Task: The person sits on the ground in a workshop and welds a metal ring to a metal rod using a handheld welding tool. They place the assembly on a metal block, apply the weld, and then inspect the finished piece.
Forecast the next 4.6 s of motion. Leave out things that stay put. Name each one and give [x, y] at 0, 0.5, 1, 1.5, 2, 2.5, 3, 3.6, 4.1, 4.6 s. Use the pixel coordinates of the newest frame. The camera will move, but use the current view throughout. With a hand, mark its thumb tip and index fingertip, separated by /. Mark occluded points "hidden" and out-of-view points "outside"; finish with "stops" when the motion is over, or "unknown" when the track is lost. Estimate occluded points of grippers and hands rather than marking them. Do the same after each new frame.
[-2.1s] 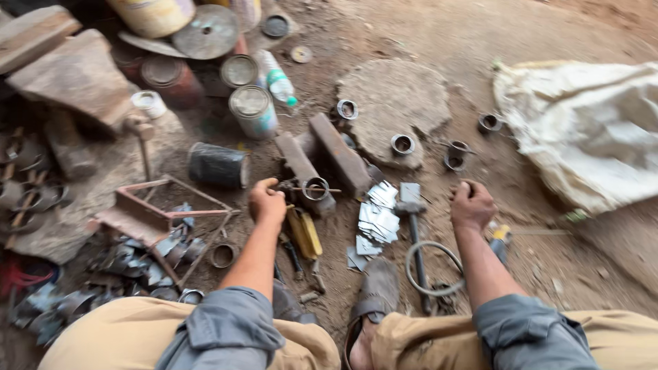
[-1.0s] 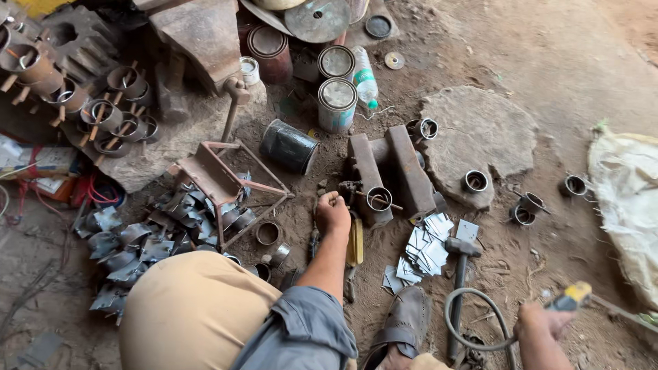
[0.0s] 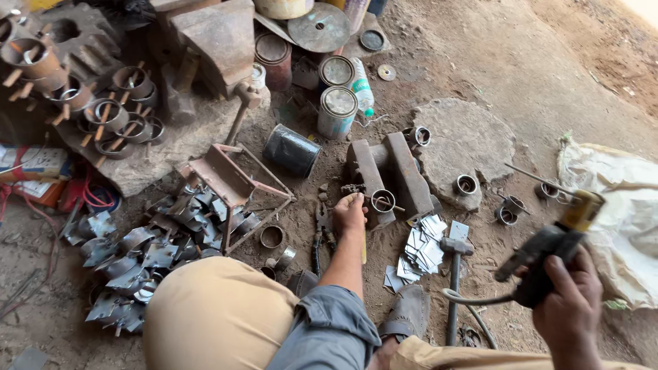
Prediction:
yellow and black welding electrode holder: [555, 245] [546, 249] [547, 244] [521, 253] [497, 255] [486, 248] [482, 244] stops
left hand: [362, 184]/[362, 187] [378, 178]/[377, 178] [382, 181]/[377, 177] [368, 180]/[367, 182] [378, 206]/[375, 193] [401, 215]/[392, 187] [399, 214]/[388, 194] [396, 214]/[385, 194] [399, 215]/[394, 189] [398, 215]/[393, 189]
right hand: [554, 259]/[554, 238] [546, 253]/[539, 243] [543, 248]/[534, 240] [495, 257]/[502, 252] [462, 254]/[474, 256] [456, 247]/[464, 252] [452, 244]/[459, 249] stops

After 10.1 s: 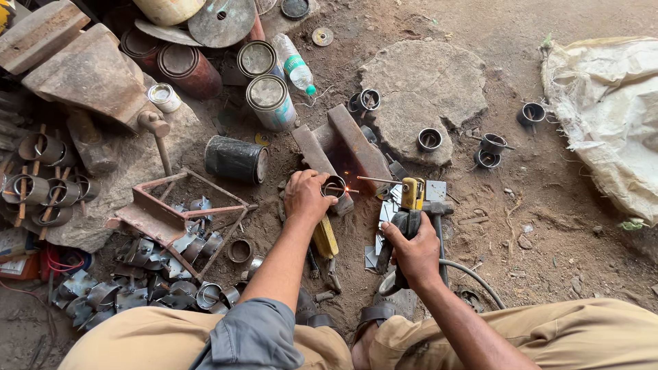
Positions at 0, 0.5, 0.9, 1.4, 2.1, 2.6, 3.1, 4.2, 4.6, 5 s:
yellow and black welding electrode holder: [408, 218] [402, 219] [401, 218] [400, 219] [414, 218] [423, 221] [422, 222] [405, 226] [396, 226] [394, 227]
left hand: [336, 203]/[326, 176] [337, 202]/[326, 175] [339, 201]/[328, 175] [337, 202]/[327, 174] [337, 206]/[334, 166] [344, 193]/[321, 161] [327, 183]/[319, 178] [333, 188]/[332, 196] stops
right hand: [385, 224]/[400, 225] [379, 226]/[394, 226] [380, 226]/[393, 227] [381, 226]/[396, 226] [389, 222]/[404, 223] [397, 225]/[413, 228] [397, 226]/[412, 228] [380, 233]/[396, 236] [373, 233]/[389, 235] [373, 234]/[388, 233]

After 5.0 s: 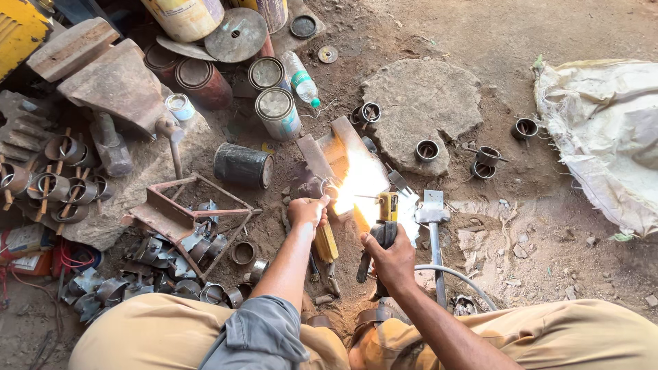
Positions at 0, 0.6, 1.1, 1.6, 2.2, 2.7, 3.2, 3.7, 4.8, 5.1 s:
yellow and black welding electrode holder: [386, 228] [387, 226] [386, 226] [391, 223] [387, 224] [402, 216] [405, 221] [432, 274] [494, 281] [482, 248]
left hand: [331, 191]/[327, 200] [334, 190]/[327, 200] [334, 189]/[326, 200] [334, 189]/[326, 198] [335, 188]/[326, 198] [335, 188]/[325, 198] [336, 189]/[328, 197] [340, 211]/[343, 218] [308, 270]/[318, 241] [295, 258]/[304, 229]
right hand: [366, 234]/[380, 234] [365, 234]/[380, 237] [364, 234]/[378, 234] [369, 231]/[382, 232] [367, 231]/[379, 232] [382, 222]/[393, 224] [379, 225]/[391, 228] [389, 230]/[402, 234] [485, 209]/[498, 221] [485, 206]/[503, 218]

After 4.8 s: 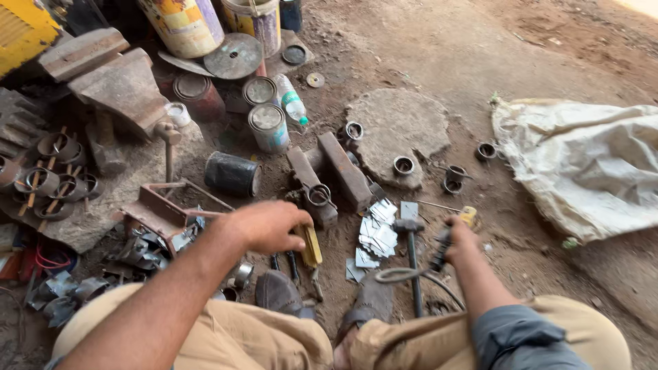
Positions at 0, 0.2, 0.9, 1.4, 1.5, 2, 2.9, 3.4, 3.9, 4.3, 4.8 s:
yellow and black welding electrode holder: [454, 234] [452, 227] [444, 258] [438, 260] [439, 247] stops
metal ring with cross rod: [319, 195] [319, 195] [319, 195] [319, 195] [319, 195] [319, 195] [322, 193] [322, 195] [345, 184] [418, 150] [431, 162]
left hand: [300, 249]/[308, 226] [288, 239]/[296, 216] [285, 232]/[297, 209] [278, 236]/[287, 212] [278, 236]/[287, 213] [274, 237]/[282, 216] [270, 242]/[279, 220] [275, 249]/[281, 228] [276, 259]/[286, 233] [270, 264]/[285, 236] [277, 264]/[287, 239]
right hand: [451, 209]/[462, 221] [451, 209]/[466, 221] [445, 243]/[464, 249] [447, 242]/[471, 243] [442, 234]/[467, 233] [328, 255]/[328, 246] [321, 195]/[321, 192] [311, 187]/[313, 190] [341, 169]/[344, 165] [447, 122]/[436, 129] [379, 281]/[373, 280]

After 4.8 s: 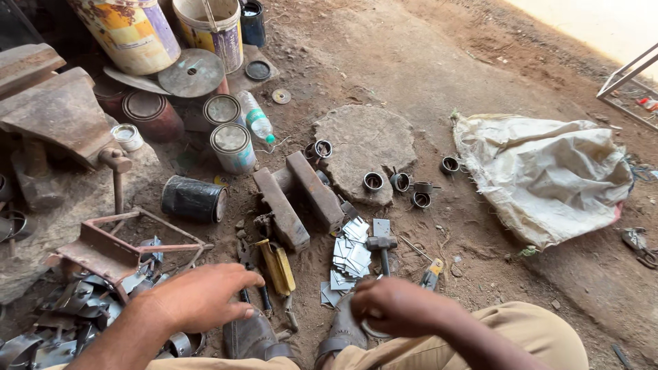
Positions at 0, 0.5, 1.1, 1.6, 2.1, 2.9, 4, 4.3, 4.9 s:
metal ring with cross rod: outside outside outside outside outside [93, 154] [323, 232] [326, 233] [336, 238]
left hand: [251, 316]/[260, 283] [253, 310]/[265, 279] [212, 257]/[219, 229] [4, 200]/outside outside [108, 165]/[96, 160] [317, 251]/[313, 246] [318, 253]/[313, 245] [326, 257]/[324, 245]
right hand: [362, 321]/[355, 320] [363, 322]/[343, 302] [367, 318]/[348, 301] [369, 319]/[351, 301] [368, 303]/[356, 292] [367, 303]/[349, 286] [348, 225]/[344, 211] [347, 232]/[338, 225] [354, 236]/[348, 229]

